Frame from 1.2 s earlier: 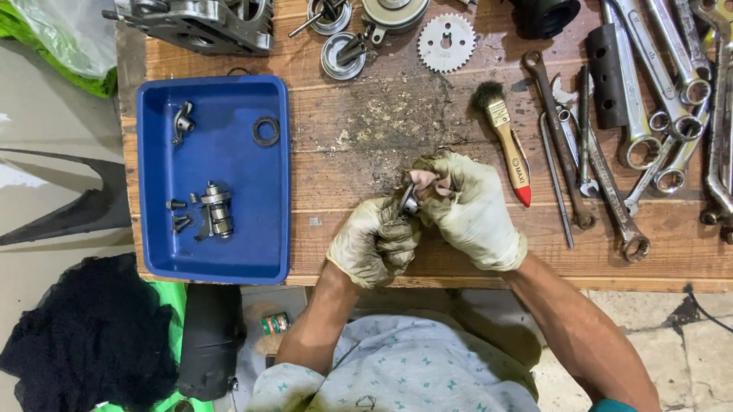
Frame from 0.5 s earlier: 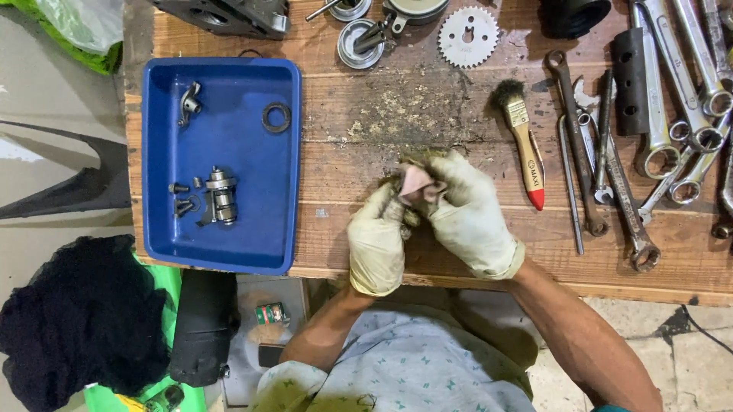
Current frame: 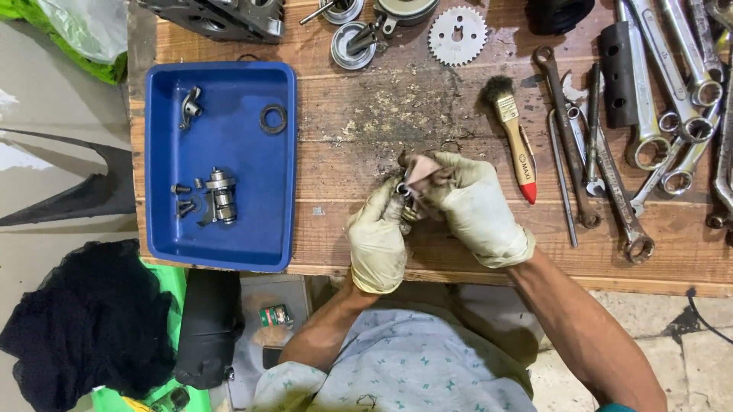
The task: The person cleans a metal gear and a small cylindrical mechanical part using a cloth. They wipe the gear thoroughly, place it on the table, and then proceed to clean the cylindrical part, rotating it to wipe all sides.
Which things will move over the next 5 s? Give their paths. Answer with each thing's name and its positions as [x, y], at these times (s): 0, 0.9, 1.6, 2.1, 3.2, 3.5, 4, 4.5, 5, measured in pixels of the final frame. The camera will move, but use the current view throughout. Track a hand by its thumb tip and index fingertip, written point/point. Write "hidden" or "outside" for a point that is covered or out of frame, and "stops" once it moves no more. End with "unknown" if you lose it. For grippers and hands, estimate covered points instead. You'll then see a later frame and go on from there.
pink cloth rag: [424, 173] [422, 172] [437, 177] [416, 185] [418, 196] [429, 181] [433, 165] [424, 181] [429, 165]
small metal rocker arm: [403, 190] [405, 193] [415, 194] hidden [397, 194] [404, 197] [417, 201] stops
left hand: [398, 196]/[397, 182] [394, 203]/[392, 183] [416, 205]/[415, 191] [412, 198]/[405, 185] [412, 204]/[401, 193] [414, 208]/[403, 198] [414, 211]/[403, 201] stops
right hand: [405, 175]/[410, 183] [413, 166]/[408, 178] [420, 171]/[425, 158] [418, 174]/[417, 152] [411, 164]/[416, 146] [423, 162]/[425, 200] [436, 190]/[427, 153] [451, 214]/[426, 166] [417, 170]/[420, 175]

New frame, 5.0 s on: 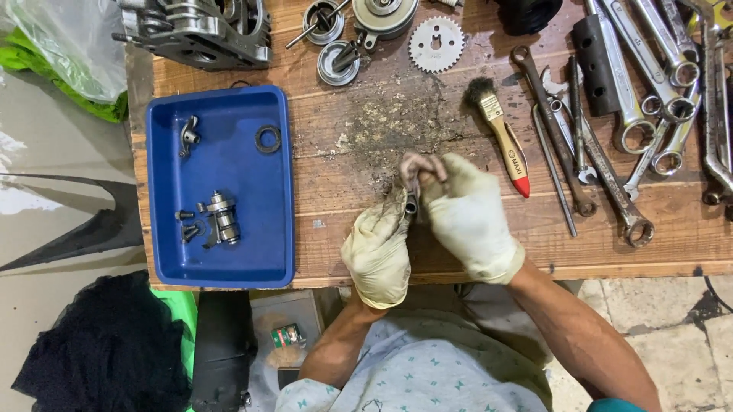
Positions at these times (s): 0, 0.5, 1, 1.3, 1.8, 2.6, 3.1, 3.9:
pink cloth rag: [420, 169] [422, 192] [437, 162] [414, 190] [413, 182] [429, 170] [416, 191] [427, 157]
small metal rocker arm: [411, 206] [410, 210] [404, 196] [396, 205] [400, 205] [395, 192] [398, 203] [394, 200]
left hand: [418, 214]/[404, 208] [420, 216]/[405, 211] [411, 208]/[396, 205] [406, 208]/[390, 201] [394, 200]/[394, 202] [389, 197]/[396, 199] [394, 205]/[401, 208] [393, 207]/[387, 219]
right hand: [409, 175]/[412, 180] [419, 187]/[424, 198] [433, 158]/[434, 156] [409, 179]/[422, 193] [401, 193]/[409, 164] [411, 187]/[423, 159] [407, 197]/[402, 169] [424, 149]/[403, 160]

